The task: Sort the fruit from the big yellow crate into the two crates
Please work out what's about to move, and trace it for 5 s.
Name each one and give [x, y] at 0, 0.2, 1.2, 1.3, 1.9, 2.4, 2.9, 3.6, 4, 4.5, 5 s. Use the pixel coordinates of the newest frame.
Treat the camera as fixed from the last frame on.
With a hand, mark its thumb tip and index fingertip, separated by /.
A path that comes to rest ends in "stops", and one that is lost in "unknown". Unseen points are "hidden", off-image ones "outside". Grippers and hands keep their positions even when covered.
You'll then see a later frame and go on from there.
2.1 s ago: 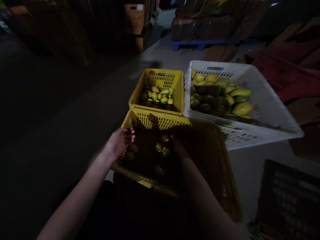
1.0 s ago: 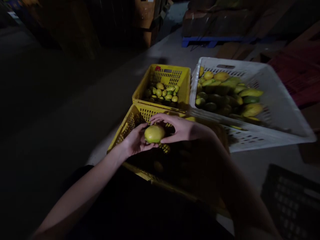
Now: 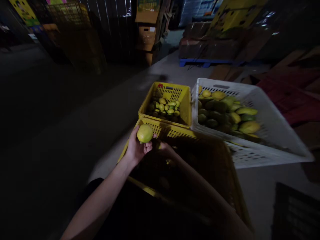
yellow-green lemon: [145, 134] [151, 135] [182, 143] [180, 145] [176, 144] [167, 142] [166, 142] [166, 143] [166, 143] [168, 136] [170, 137]
yellow lemon: hidden [176, 125] [204, 154] [203, 157] [197, 153] [184, 148] [181, 148] [184, 148] [182, 148] [192, 142] [190, 141]
left hand: [139, 127]/[151, 130] [145, 128]/[157, 132] [187, 150]/[180, 138] [181, 148]/[182, 141] [179, 145]/[175, 140] [163, 132]/[170, 136] [161, 132]/[169, 142] [161, 131]/[168, 148] [162, 133]/[167, 142] [174, 146]/[163, 128] [177, 148]/[166, 129]

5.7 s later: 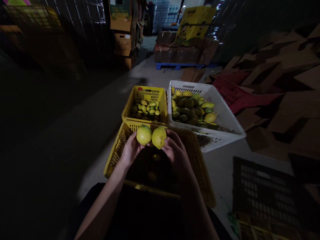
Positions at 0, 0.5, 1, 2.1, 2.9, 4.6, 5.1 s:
yellow-green lemon: [144, 135] [145, 142] [144, 140] [138, 132] [146, 134] [135, 145] [137, 145]
yellow lemon: [159, 137] [158, 146] [156, 145] [163, 138] [164, 134] hidden hidden
left hand: [139, 129]/[145, 132] [141, 132]/[145, 136] [142, 132]/[146, 138] [145, 135]/[134, 125] [143, 138]/[140, 126] [132, 137]/[132, 137] [133, 137]/[135, 139]
right hand: [164, 139]/[165, 131] [160, 135]/[154, 138] [158, 138]/[151, 138] [154, 138]/[168, 131] [165, 141]/[169, 129] unknown

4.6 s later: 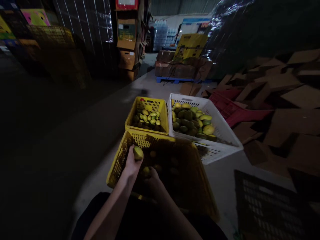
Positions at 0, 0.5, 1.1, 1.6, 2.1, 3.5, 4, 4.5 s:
yellow-green lemon: [138, 153] [140, 153] [195, 132] hidden hidden hidden hidden hidden
oval yellow lemon: hidden hidden hidden hidden hidden [121, 147] [129, 145] [152, 142]
left hand: [136, 145]/[135, 145] [136, 145]/[138, 148] [174, 134]/[178, 137] [148, 156]/[151, 155] [134, 155]/[138, 153] [114, 142]/[123, 143] [121, 139]/[129, 139] [149, 138]/[154, 142]

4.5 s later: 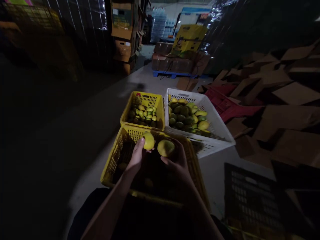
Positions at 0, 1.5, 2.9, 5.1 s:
oval yellow lemon: [147, 141] [144, 138] [141, 139] [126, 140]
round yellow lemon: [166, 148] [158, 142] [142, 151] [141, 129]
left hand: [145, 137]/[150, 140] [144, 139]/[145, 137] [139, 136]/[141, 137] [124, 135]/[128, 138]
right hand: [161, 156]/[170, 139] [156, 150]/[158, 139] [137, 157]/[143, 142] [150, 135]/[144, 137]

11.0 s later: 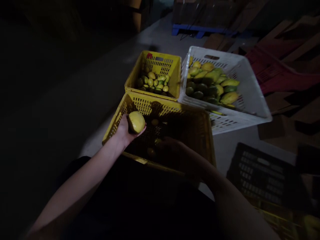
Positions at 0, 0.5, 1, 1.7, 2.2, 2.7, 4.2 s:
pale yellow lemon: [137, 122] [133, 111] [143, 110] [142, 111] [145, 112] [144, 114] hidden
greenish lemon: hidden [163, 101] [170, 109] [165, 113] stops
left hand: [129, 114]/[135, 114] [127, 104]/[135, 103] [135, 100]/[144, 96] [137, 101]/[144, 96] [139, 106]/[149, 106] [140, 100]/[147, 104] unknown

